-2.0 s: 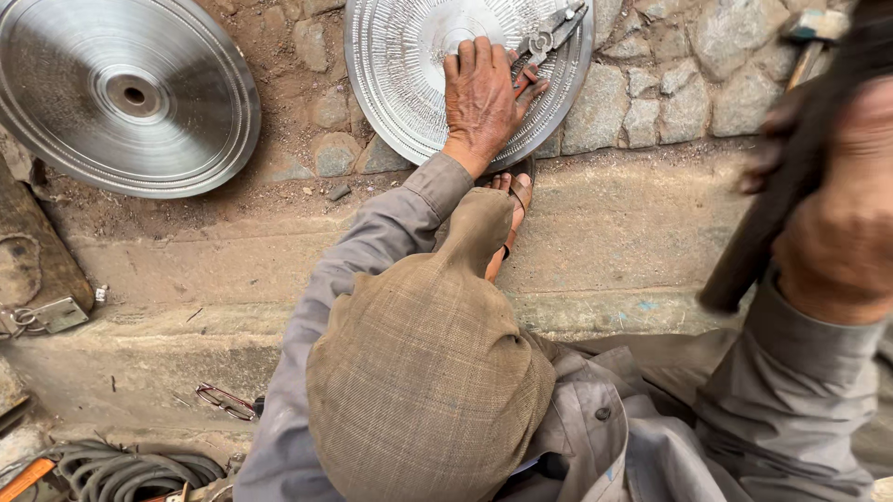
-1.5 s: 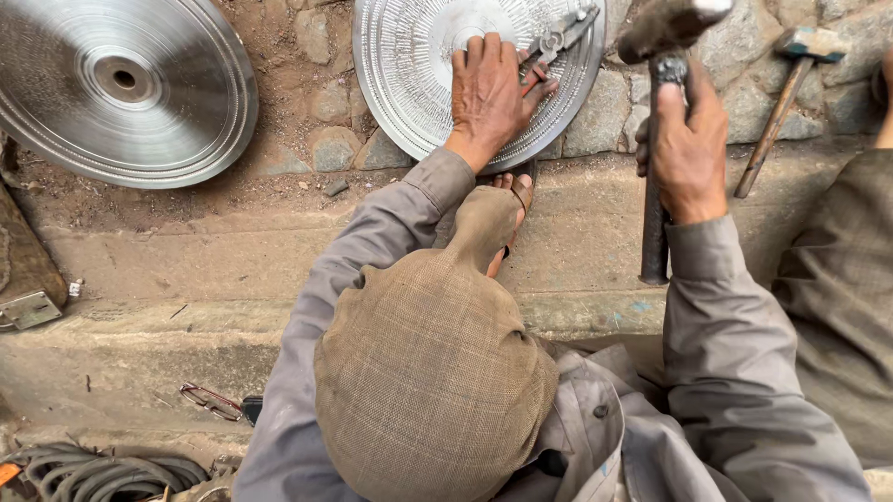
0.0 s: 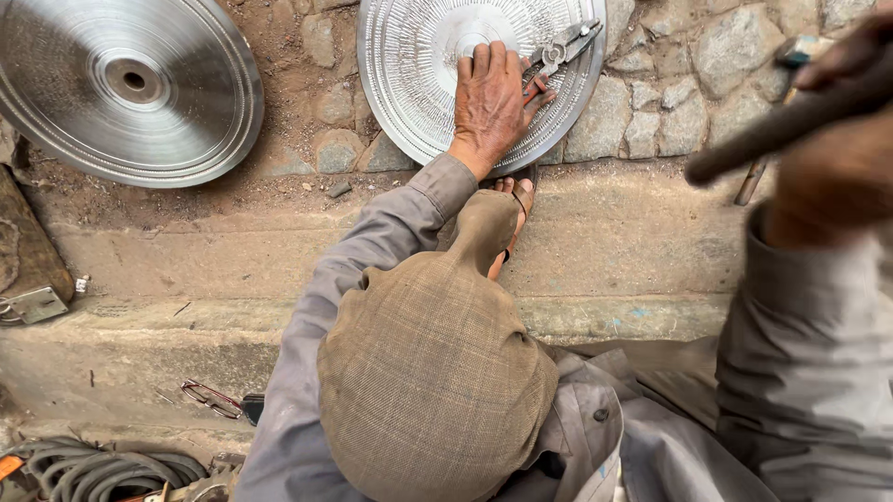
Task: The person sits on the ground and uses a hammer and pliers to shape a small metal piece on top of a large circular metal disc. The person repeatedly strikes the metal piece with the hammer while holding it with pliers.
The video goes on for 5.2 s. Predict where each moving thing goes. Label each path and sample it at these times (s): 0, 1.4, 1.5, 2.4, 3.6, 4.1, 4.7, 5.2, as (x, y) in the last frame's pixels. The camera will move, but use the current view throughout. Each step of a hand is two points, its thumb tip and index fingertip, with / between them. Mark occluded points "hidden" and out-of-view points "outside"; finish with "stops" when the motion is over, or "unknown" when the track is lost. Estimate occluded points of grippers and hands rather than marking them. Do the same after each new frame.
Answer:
heavy hammer with metal handle: (830, 105) (656, 189) (674, 175) (662, 180) (646, 192) (650, 186) (637, 66) (654, 195)
right hand: (765, 72)/(780, 21) (650, 186)/(660, 164) (666, 178)/(680, 148) (659, 182)/(658, 162) (642, 194)/(647, 175) (644, 190)/(654, 169) (649, 80)/(658, 24) (654, 197)/(652, 175)

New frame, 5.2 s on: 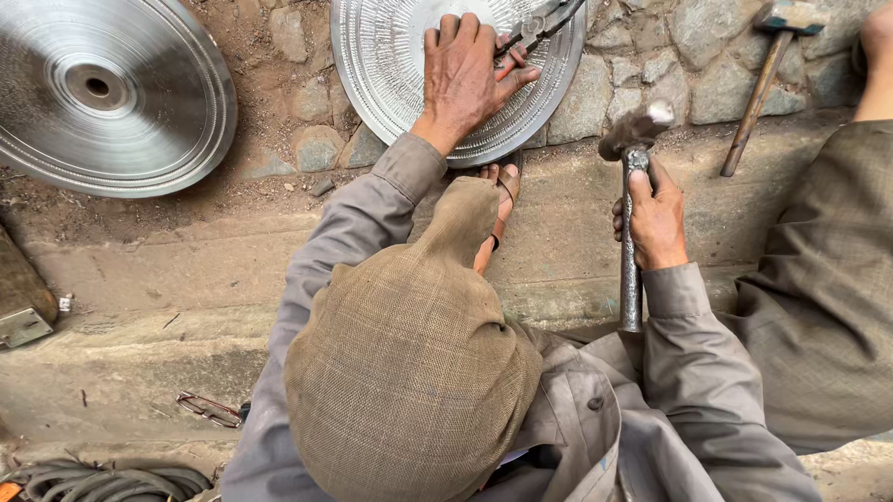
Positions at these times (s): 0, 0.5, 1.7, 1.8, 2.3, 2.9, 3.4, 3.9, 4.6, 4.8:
heavy hammer with metal handle: (635, 170) (625, 171) (630, 73) (651, 113) (625, 185) (621, 178) (675, 154) (599, 86) (636, 189) (638, 268)
red-handled pliers with small metal piece: (532, 29) (527, 40) (531, 42) (532, 43) (525, 34) (525, 48) (526, 47) (532, 53) (546, 112) (567, 146)
left hand: (540, 77)/(488, 53) (532, 88)/(485, 55) (529, 90)/(485, 50) (532, 91)/(486, 51) (532, 88)/(485, 46) (524, 95)/(485, 51) (519, 88)/(483, 36) (514, 71)/(487, 27) (549, 154)/(511, 132) (558, 187)/(522, 159)
right hand: (635, 171)/(632, 150) (619, 176)/(620, 157) (635, 77)/(643, 35) (651, 109)/(654, 72) (618, 191)/(623, 169) (613, 184)/(618, 163) (669, 166)/(680, 122) (601, 87)/(610, 52) (622, 204)/(651, 189) (619, 156)/(625, 135)

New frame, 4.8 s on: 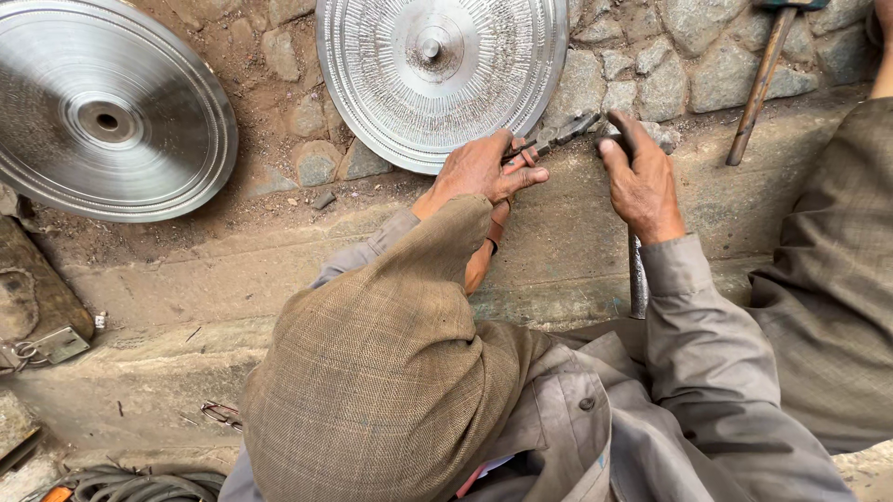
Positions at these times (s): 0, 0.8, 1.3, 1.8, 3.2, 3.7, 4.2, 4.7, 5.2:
heavy hammer with metal handle: (638, 258) (638, 258) (635, 158) (632, 158) (605, 63) (632, 176) (623, 167) (632, 158) (564, 47)
red-handled pliers with small metal piece: (555, 138) (527, 107) (511, 47) (510, 51) stops
left hand: (546, 180)/(512, 154) (530, 150)/(488, 130) (522, 91)/(474, 69) (522, 98)/(472, 76) (516, 79)/(476, 65) (519, 96)/(474, 70) (519, 101)/(473, 77) (523, 100)/(474, 74) (514, 96)/(472, 71)
right hand: (611, 145)/(617, 122) (590, 120)/(596, 103) (614, 182)/(644, 173) (615, 177)/(643, 170) (616, 81)/(633, 31) (625, 184)/(640, 163) (615, 173)/(637, 152) (624, 168)/(636, 134) (577, 83)/(589, 25)

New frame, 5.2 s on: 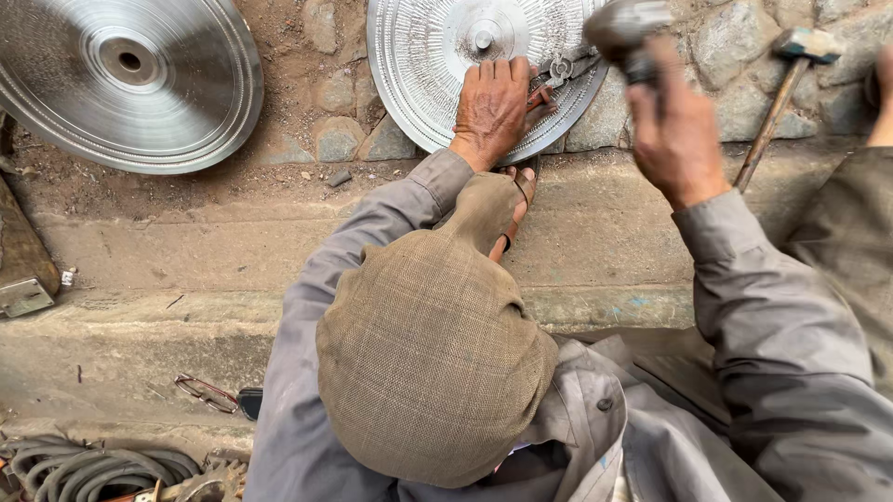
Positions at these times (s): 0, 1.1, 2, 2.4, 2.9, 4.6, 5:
heavy hammer with metal handle: (638, 63) (663, 212) (692, 183) (692, 183) (692, 183) (664, 185) (665, 184)
red-handled pliers with small metal piece: (560, 70) (555, 101) (579, 167) (574, 139) (575, 120) (538, 77) (533, 81)
left hand: (555, 108)/(519, 78) (555, 140)/(513, 116) (572, 203)/(533, 175) (566, 181)/(527, 157) (566, 152)/(522, 151) (554, 98)/(538, 71) (551, 99)/(537, 75)
right hand: (632, 100)/(653, 48) (640, 217)/(647, 217) (606, 167)/(609, 144) (622, 161)/(631, 127) (622, 144)/(621, 132) (649, 193)/(673, 195) (649, 192)/(673, 194)

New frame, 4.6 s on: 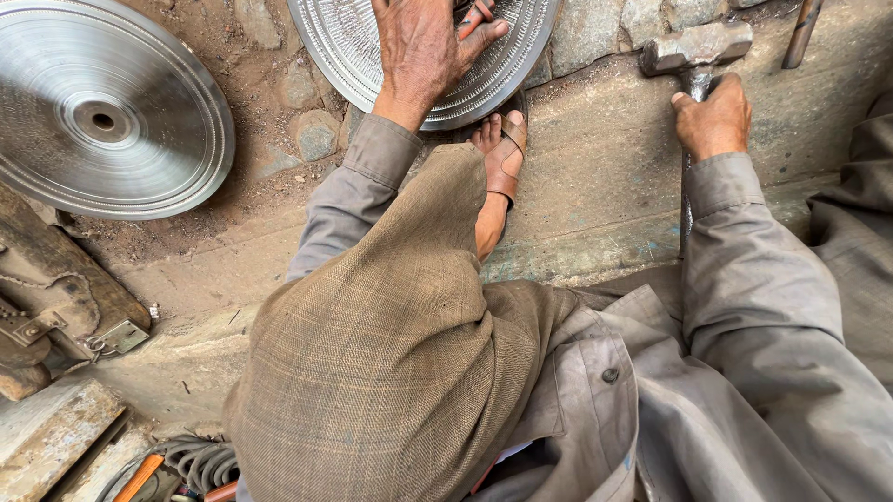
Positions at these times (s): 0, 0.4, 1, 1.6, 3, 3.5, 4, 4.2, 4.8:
heavy hammer with metal handle: (696, 84) (698, 81) (725, 56) (749, 36) (652, 140) (653, 133) (648, 115) (664, 246) (640, 117)
red-handled pliers with small metal piece: (479, 11) (476, 17) outside outside hidden hidden (497, 7) (511, 2) outside
right hand: (677, 99)/(710, 92) (676, 98)/(710, 91) (707, 88)/(736, 55) (665, 10)/outside (654, 124)/(651, 101) (657, 120)/(656, 94) (677, 92)/(696, 24) (640, 56)/outside (691, 72)/(691, 32)

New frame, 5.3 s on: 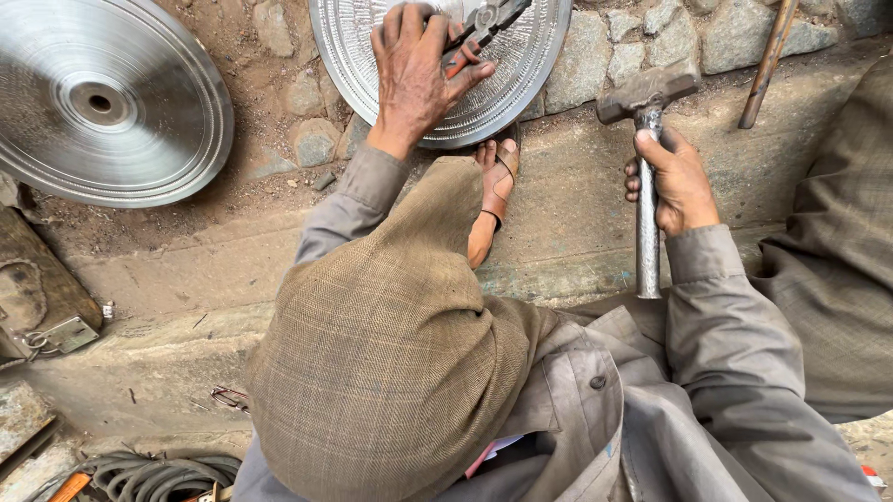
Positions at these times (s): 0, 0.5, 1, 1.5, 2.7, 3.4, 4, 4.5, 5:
heavy hammer with metal handle: (647, 142) (661, 93) (647, 71) (743, 227) stops
red-handled pliers with small metal piece: (481, 24) (471, 22) (289, 35) hidden (727, 126) (704, 127) (698, 115) (691, 105) (687, 100)
left hand: (496, 74)/(455, 46) (469, 87)/(437, 70) (357, 59)/(321, 65) unknown
right hand: (639, 134)/(638, 131) (631, 119)/(662, 108) (625, 93)/(657, 63) (839, 76)/(857, 9) (796, 111)/(751, 114) (772, 114)/(728, 109) (761, 103)/(716, 109) (735, 111)/(703, 101) (728, 108)/(701, 95)

